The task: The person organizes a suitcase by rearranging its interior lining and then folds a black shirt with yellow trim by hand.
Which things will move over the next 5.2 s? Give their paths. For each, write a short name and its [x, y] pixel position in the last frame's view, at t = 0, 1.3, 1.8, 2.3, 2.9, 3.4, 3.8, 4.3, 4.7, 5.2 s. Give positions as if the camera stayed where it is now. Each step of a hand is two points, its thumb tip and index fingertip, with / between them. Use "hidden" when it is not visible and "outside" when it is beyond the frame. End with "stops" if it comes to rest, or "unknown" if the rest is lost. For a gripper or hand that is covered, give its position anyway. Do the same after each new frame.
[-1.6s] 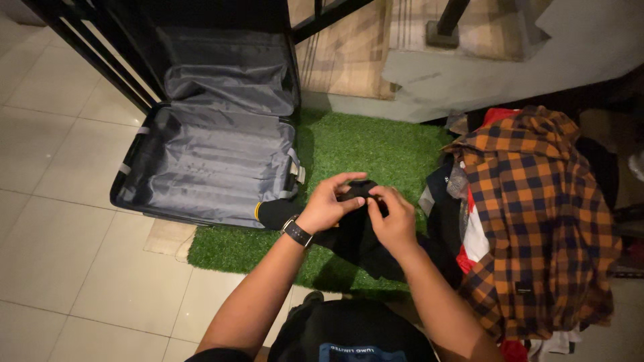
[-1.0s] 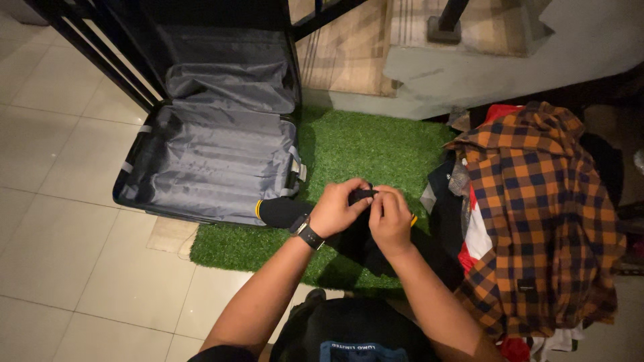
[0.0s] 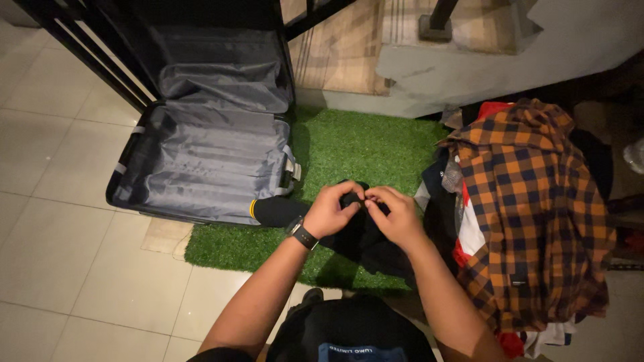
black polo shirt with yellow trim: [357, 231] [384, 232] [397, 223] [402, 227] stops
left hand: [360, 203]/[361, 195] [393, 210]/[391, 196] [374, 202]/[373, 192] [407, 193]/[399, 189] [397, 191]/[391, 189] [408, 190]/[403, 190] [404, 185]/[397, 187] stops
right hand: [368, 202]/[368, 194] [392, 188]/[382, 184] [424, 183]/[428, 159] [423, 178]/[428, 168] [428, 181]/[435, 162] [413, 192]/[422, 168] [416, 189]/[427, 165] [415, 189]/[424, 163] [416, 190]/[425, 162] [414, 190]/[420, 164]

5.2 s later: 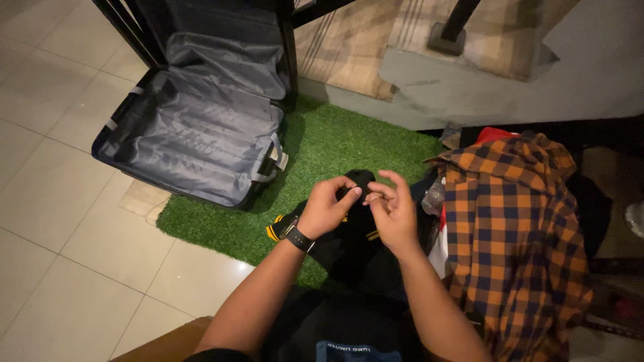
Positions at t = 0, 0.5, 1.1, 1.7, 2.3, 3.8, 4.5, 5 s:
black polo shirt with yellow trim: [351, 235] [345, 236] [302, 225] [305, 242] [310, 259] [422, 294] [400, 286] [365, 310]
left hand: [359, 191]/[355, 193] [352, 193]/[349, 192] [306, 194]/[306, 200] [290, 229]/[290, 229] [289, 243]/[290, 239] [408, 269]/[410, 253] [409, 296]/[415, 273] [345, 306]/[337, 282]
right hand: [370, 198]/[381, 173] [360, 196]/[371, 181] [306, 204]/[309, 198] [276, 241]/[274, 236] [288, 250]/[292, 244] [507, 299]/[508, 297] [402, 307]/[422, 290] [395, 307]/[375, 286]

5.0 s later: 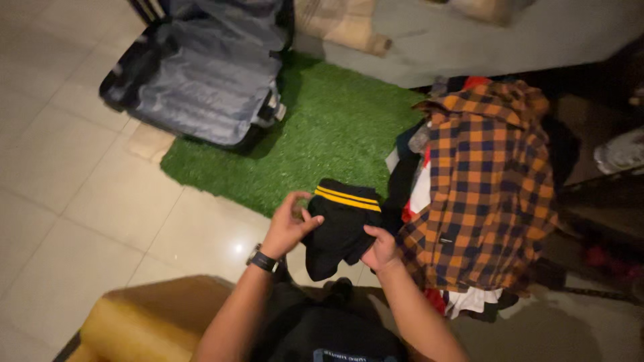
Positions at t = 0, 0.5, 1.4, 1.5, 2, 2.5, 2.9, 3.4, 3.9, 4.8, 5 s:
black polo shirt with yellow trim: [340, 227] [309, 244] [233, 214] [235, 216] [272, 218] [282, 219] [303, 214] [325, 214] [338, 213] [299, 228] [295, 235]
left hand: [321, 219]/[316, 202] [281, 232]/[284, 215] [162, 170]/[163, 168] [169, 168]/[162, 172] [227, 205]/[222, 194] [284, 221]/[267, 188] [266, 201]/[261, 193] [314, 216]/[304, 196] [311, 203]/[310, 194] [208, 189]/[210, 186] [197, 200]/[192, 194]
right hand: [368, 225]/[351, 211] [356, 218]/[334, 207] [327, 211]/[325, 195] [327, 215]/[322, 194] [316, 202]/[320, 194] [303, 189]/[304, 184] [352, 177]/[354, 172] [363, 172]/[363, 171] [388, 173]/[391, 170] [384, 225]/[386, 220] [391, 238]/[398, 237]

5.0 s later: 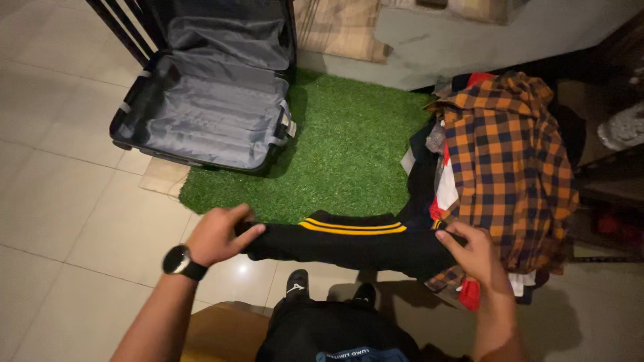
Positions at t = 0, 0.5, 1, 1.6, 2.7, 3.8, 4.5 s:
black polo shirt with yellow trim: [352, 245] [352, 247] [348, 245] [342, 259] [343, 221] [368, 121] [375, 136]
left hand: [257, 225]/[250, 220] [254, 205]/[254, 202] [230, 210]/[228, 209] [207, 209]/[208, 210] [194, 159]/[195, 153] [313, 48]/[313, 40] [359, 63]/[355, 60]
right hand: [442, 236]/[447, 234] [456, 232]/[456, 225] [468, 236]/[483, 246] [489, 263]/[488, 260] [526, 229]/[535, 231] [442, 57]/[447, 59] [390, 78]/[398, 83]

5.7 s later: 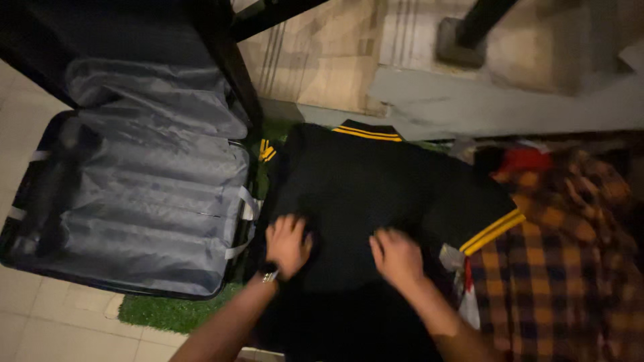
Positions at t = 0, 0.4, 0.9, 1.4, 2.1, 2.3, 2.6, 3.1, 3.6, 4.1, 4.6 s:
black polo shirt with yellow trim: [352, 231] [353, 253] [351, 281] [348, 289] [347, 295] [348, 288] [353, 279] [359, 301] [349, 277] [350, 266] [344, 262]
left hand: [310, 236]/[303, 218] [255, 318]/[237, 305] [245, 339]/[245, 339] [241, 354]/[239, 354] [247, 350]/[242, 355] [245, 351]/[241, 351] [243, 351]/[240, 355] outside outside outside outside/[391, 358]
right hand: [372, 240]/[379, 239] [407, 350]/[419, 353] outside outside outside [409, 354]/[418, 335] [444, 346]/[440, 328] [439, 309]/[445, 296] [437, 237]/[446, 225] [425, 228]/[426, 210] [426, 227]/[427, 211]

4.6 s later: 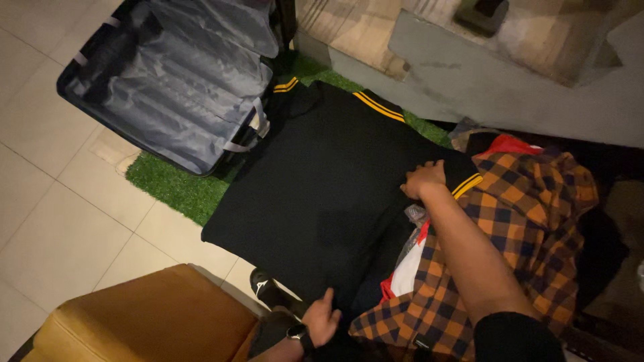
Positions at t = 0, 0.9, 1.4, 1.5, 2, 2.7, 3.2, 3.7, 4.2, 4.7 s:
black polo shirt with yellow trim: [322, 198] [320, 199] [324, 200] [325, 195] [325, 195] [321, 177] [326, 186] [332, 190] [328, 192] [336, 193]
left hand: [336, 311]/[331, 286] [337, 314]/[334, 290] [326, 320]/[322, 315] [319, 321]/[312, 308] [240, 236]/[233, 232] [211, 217]/[202, 213] [207, 220]/[201, 220] [211, 219]/[204, 221] [211, 226]/[205, 230] [238, 228]/[231, 226]
right hand: [402, 188]/[410, 178] [404, 188]/[411, 177] [396, 188]/[399, 175] [383, 190]/[386, 179] [331, 169]/[335, 165] [282, 83]/[282, 89] [312, 116]/[319, 102] [337, 115]/[343, 113] [342, 122]/[345, 107] [367, 119]/[373, 110]

